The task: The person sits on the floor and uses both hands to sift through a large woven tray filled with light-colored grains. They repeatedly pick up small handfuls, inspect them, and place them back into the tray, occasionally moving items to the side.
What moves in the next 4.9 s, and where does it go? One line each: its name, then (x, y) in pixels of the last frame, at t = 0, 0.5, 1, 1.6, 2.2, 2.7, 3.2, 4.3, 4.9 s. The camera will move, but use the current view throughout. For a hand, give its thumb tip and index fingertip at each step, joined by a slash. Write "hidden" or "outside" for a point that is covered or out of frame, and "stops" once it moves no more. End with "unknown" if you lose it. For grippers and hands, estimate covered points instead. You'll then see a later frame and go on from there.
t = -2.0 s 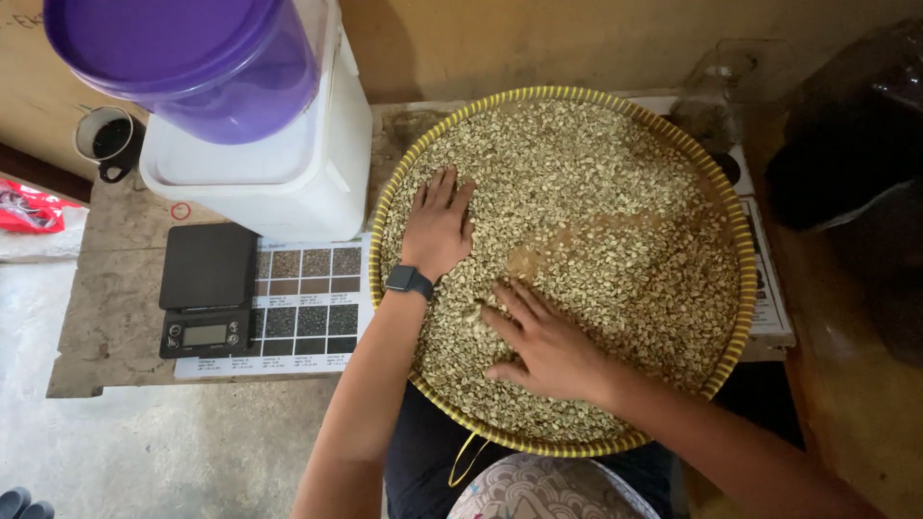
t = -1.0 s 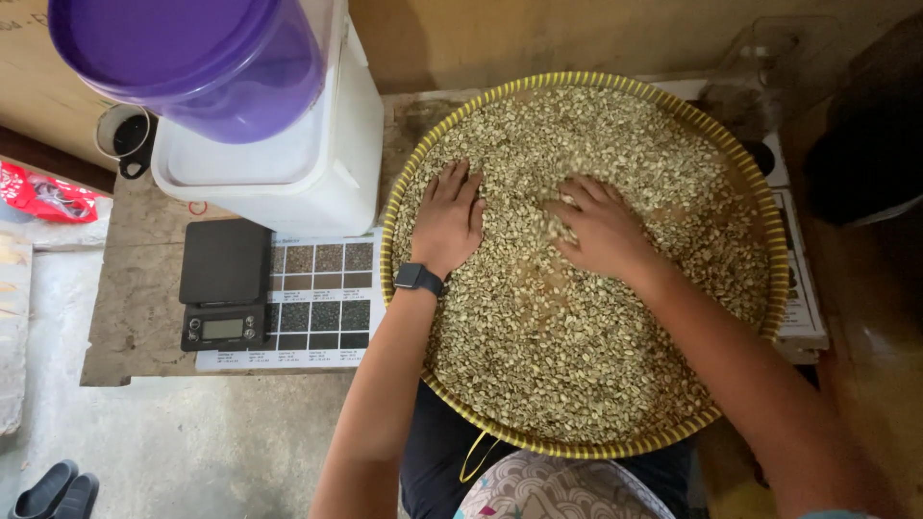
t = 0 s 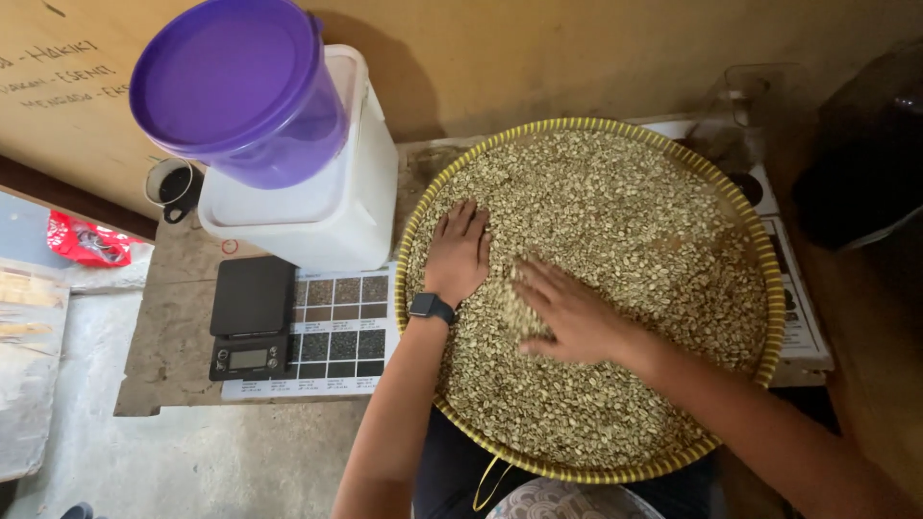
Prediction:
right hand: (515, 352)/(510, 285) (602, 320)/(577, 263) (542, 274)/(553, 216) (593, 337)/(584, 300) (610, 230)/(604, 225) (608, 229)/(607, 229) (609, 237)/(608, 236) (607, 232)/(604, 220) (746, 91)/(757, 93)

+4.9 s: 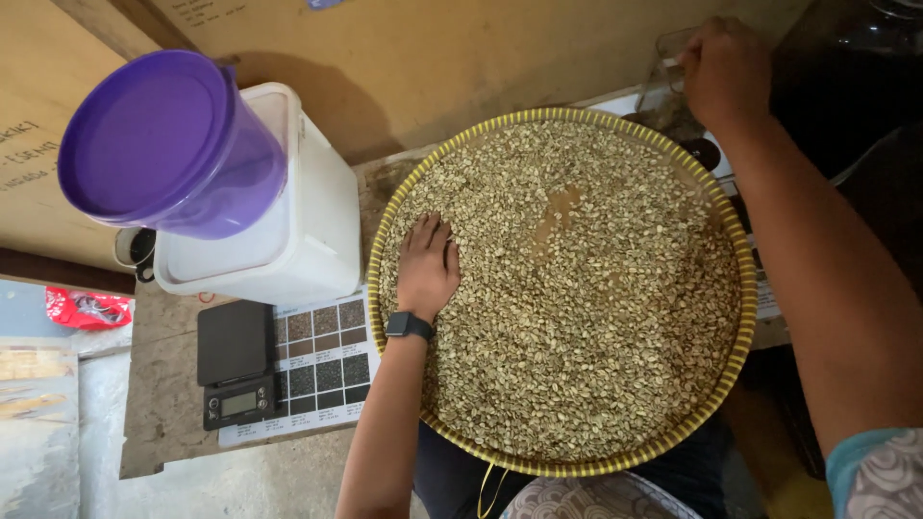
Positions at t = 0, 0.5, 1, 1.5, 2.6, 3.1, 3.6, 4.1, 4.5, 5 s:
left hand: (454, 243)/(450, 223) (450, 241)/(446, 224) (450, 240)/(445, 222) (449, 240)/(445, 223) (445, 241)/(442, 224) (446, 241)/(443, 224) (446, 244)/(445, 225) (452, 241)/(431, 212) (569, 259)/(541, 210) (592, 311)/(587, 276)
right hand: (683, 52)/(693, 52) (547, 200)/(530, 195) (511, 254)/(509, 251) (559, 191)/(557, 174) (589, 149)/(586, 142) (535, 167)/(535, 160) (672, 56)/(677, 59) (618, 191)/(613, 188) (613, 199)/(611, 193) (603, 199)/(601, 197)

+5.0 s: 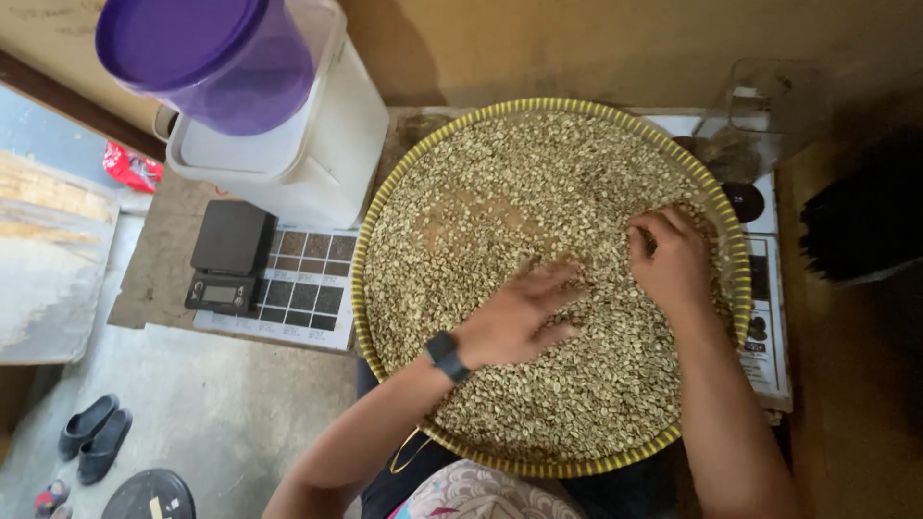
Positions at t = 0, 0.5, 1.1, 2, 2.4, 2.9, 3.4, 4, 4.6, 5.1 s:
pale green coffee beans: (551, 285) (546, 278) (541, 286) (536, 292) (532, 296) (535, 301) (535, 301) (531, 311) (521, 312) (519, 302)
left hand: (577, 332)/(587, 295) (475, 310)/(434, 257) (576, 339)/(581, 276) (413, 215)/(414, 216) (413, 220)/(417, 219) (479, 185)/(480, 179) (737, 117)/(745, 100) (439, 214)/(445, 166) (524, 281)/(506, 222) (407, 273)/(417, 268)
right hand: (633, 222)/(632, 220) (623, 227)/(621, 222) (616, 233)/(610, 228) (610, 231)/(606, 227) (609, 237)/(605, 231) (608, 243)/(604, 242) (623, 242)/(616, 235) (610, 248)/(602, 246) (594, 246)/(591, 240) (587, 247)/(586, 240)

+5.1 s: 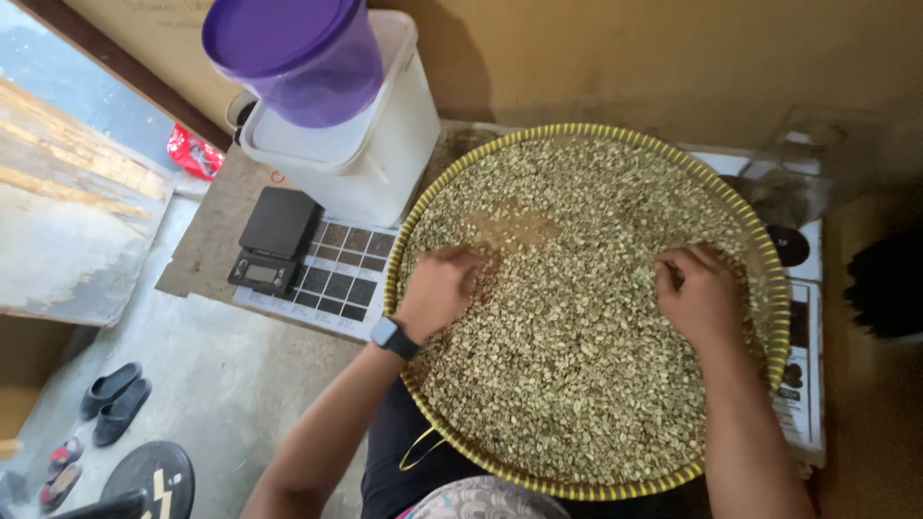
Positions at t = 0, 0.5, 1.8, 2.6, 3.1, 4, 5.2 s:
left hand: (480, 268)/(488, 265) (448, 283)/(452, 290) (467, 261)/(473, 272) (476, 256)/(480, 255) (480, 263)/(481, 263) (490, 264)/(489, 270) (485, 274)/(480, 277)
right hand: (662, 265)/(661, 257) (658, 265)/(654, 257) (658, 271)/(653, 260) (652, 265)/(650, 258) (649, 267)/(649, 258) (654, 268)/(651, 262) (643, 274)/(642, 265)

